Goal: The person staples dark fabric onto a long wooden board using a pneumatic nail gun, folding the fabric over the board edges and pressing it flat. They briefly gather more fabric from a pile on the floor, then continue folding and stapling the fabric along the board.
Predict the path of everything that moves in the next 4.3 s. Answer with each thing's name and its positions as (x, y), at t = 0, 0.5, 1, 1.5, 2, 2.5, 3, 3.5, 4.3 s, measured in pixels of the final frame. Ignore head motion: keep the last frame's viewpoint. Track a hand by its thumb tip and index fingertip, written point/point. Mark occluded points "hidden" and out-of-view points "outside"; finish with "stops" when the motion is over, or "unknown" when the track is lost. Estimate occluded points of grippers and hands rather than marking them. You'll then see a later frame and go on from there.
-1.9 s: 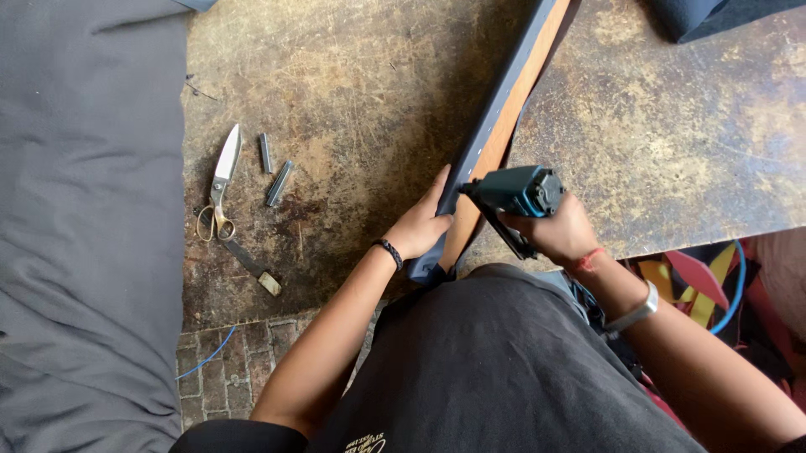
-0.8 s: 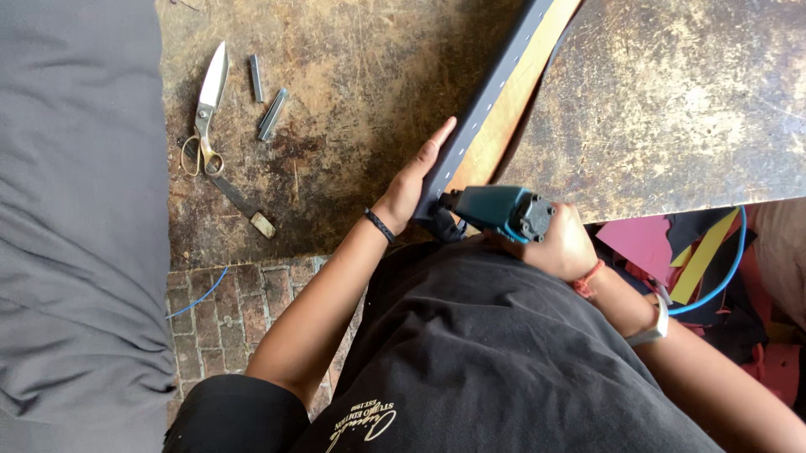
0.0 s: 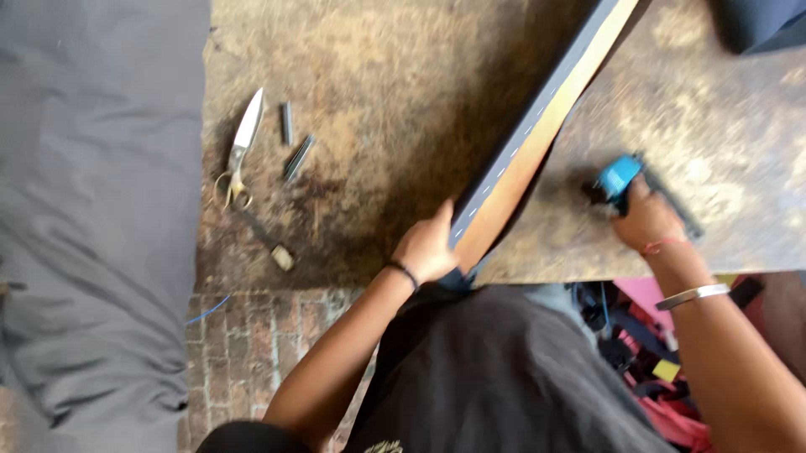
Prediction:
long wooden board covered in dark fabric: (544, 111) (547, 59) (560, 24) (511, 28) (542, 153) (549, 152) (537, 147) (528, 145) (509, 154)
blue pneumatic staple gun: (635, 191) (658, 205) (658, 205) (658, 205) (658, 205) (658, 205) (658, 205) (658, 205) (644, 162)
left hand: (454, 249)/(449, 194) (410, 196)/(434, 155) (406, 140)/(393, 125) (494, 101)/(488, 46) (492, 254)/(475, 196) (581, 105)/(567, 74) (606, 84)/(594, 29) (590, 80)/(600, 18) (567, 78)/(588, 6)
right hand: (609, 214)/(634, 171) (566, 55)/(551, 32) outside (528, 53)/(501, 59) (598, 126)/(563, 139) (638, 64)/(612, 73) (607, 77)/(586, 89) (606, 54)/(587, 63) (610, 190)/(624, 176)

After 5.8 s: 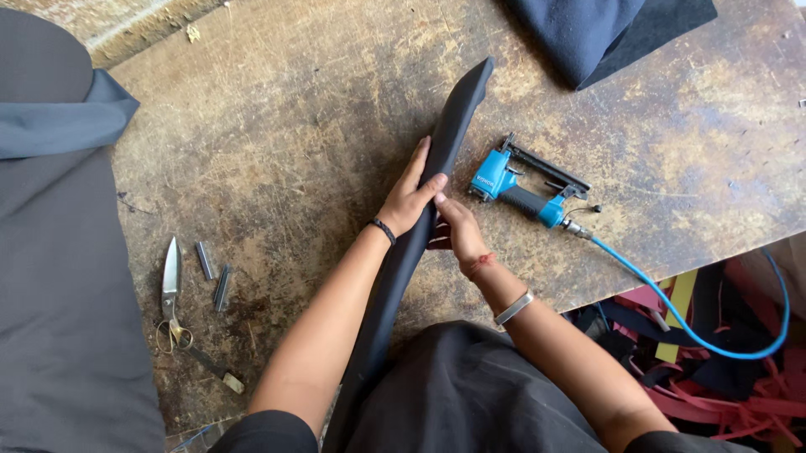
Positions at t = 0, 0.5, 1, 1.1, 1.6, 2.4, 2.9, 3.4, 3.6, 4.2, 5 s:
long wooden board covered in dark fabric: (408, 245) (411, 231) (409, 226) (406, 223) (397, 233) (398, 222) (415, 201) (421, 202) (424, 202) (421, 195) (413, 192)
blue pneumatic staple gun: (526, 184) (526, 184) (526, 184) (526, 184) (490, 174) (445, 216) (512, 213) (512, 213) (512, 213) (519, 212) (458, 210)
left hand: (443, 178)/(426, 135) (421, 218)/(412, 168) (419, 208)/(407, 159) (415, 208)/(403, 154) (408, 207)/(400, 152) (402, 214)/(395, 147) (430, 187)/(412, 130) (402, 210)/(412, 187) (412, 220)/(407, 183) (414, 226)/(404, 173) (408, 225)/(398, 166)
right hand: (445, 194)/(430, 210) (449, 184)/(436, 193) (429, 171)/(419, 185) (424, 184)/(426, 192) (487, 200)/(498, 185) (442, 229)/(461, 223) (452, 224)/(459, 211) (444, 183)/(430, 199) (444, 188)/(431, 202) (470, 221)/(490, 200) (452, 227)/(464, 217)

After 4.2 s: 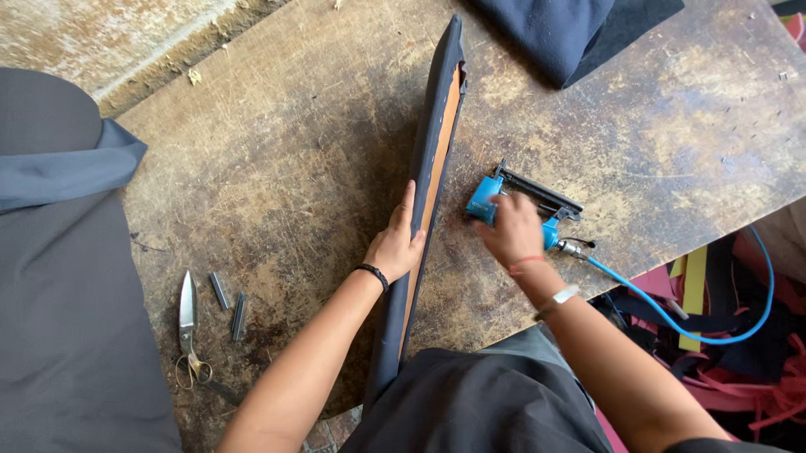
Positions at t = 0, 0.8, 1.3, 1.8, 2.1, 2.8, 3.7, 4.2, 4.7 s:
long wooden board covered in dark fabric: (424, 201) (417, 199) (421, 201) (416, 205) (431, 193) (436, 217) (428, 192) stops
blue pneumatic staple gun: (521, 206) (463, 210) (459, 241) (481, 234) (524, 223) (524, 223) (524, 223) (490, 213) (463, 224)
left hand: (421, 233)/(406, 181) (415, 232)/(399, 176) (421, 265)/(400, 197) (404, 259)/(391, 204) (433, 232)/(415, 181) (424, 263)/(413, 218) (417, 251)/(403, 202) (417, 246)/(401, 197) (414, 248)/(400, 193)
right hand: (475, 222)/(492, 200) (458, 228)/(469, 219) (454, 259)/(479, 252) (479, 249)/(484, 220) (467, 243)/(468, 235) (449, 234)/(440, 246) (419, 234)/(422, 237) (491, 231)/(502, 200) (458, 242)/(480, 232)

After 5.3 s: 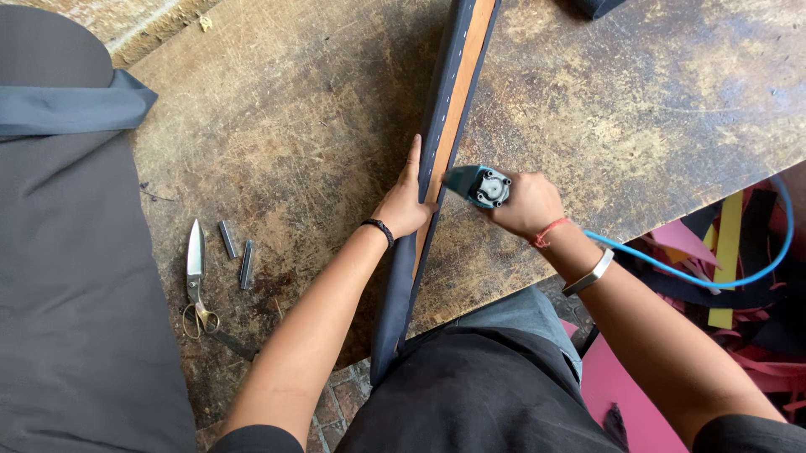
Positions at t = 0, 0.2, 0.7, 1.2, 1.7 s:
long wooden board covered in dark fabric: (441, 136) (442, 137) (458, 153) (448, 141) (443, 132)
blue pneumatic staple gun: (484, 187) (528, 185) (544, 192) (544, 192) (543, 185)
left hand: (434, 205)/(415, 132) (442, 201)/(417, 136) (458, 199)/(438, 155) (434, 242)/(424, 199) (426, 235)/(413, 183)
right hand: (479, 206)/(491, 184) (511, 201)/(517, 166) (461, 218)/(452, 230) (452, 207)/(439, 219) (475, 197)/(490, 178)

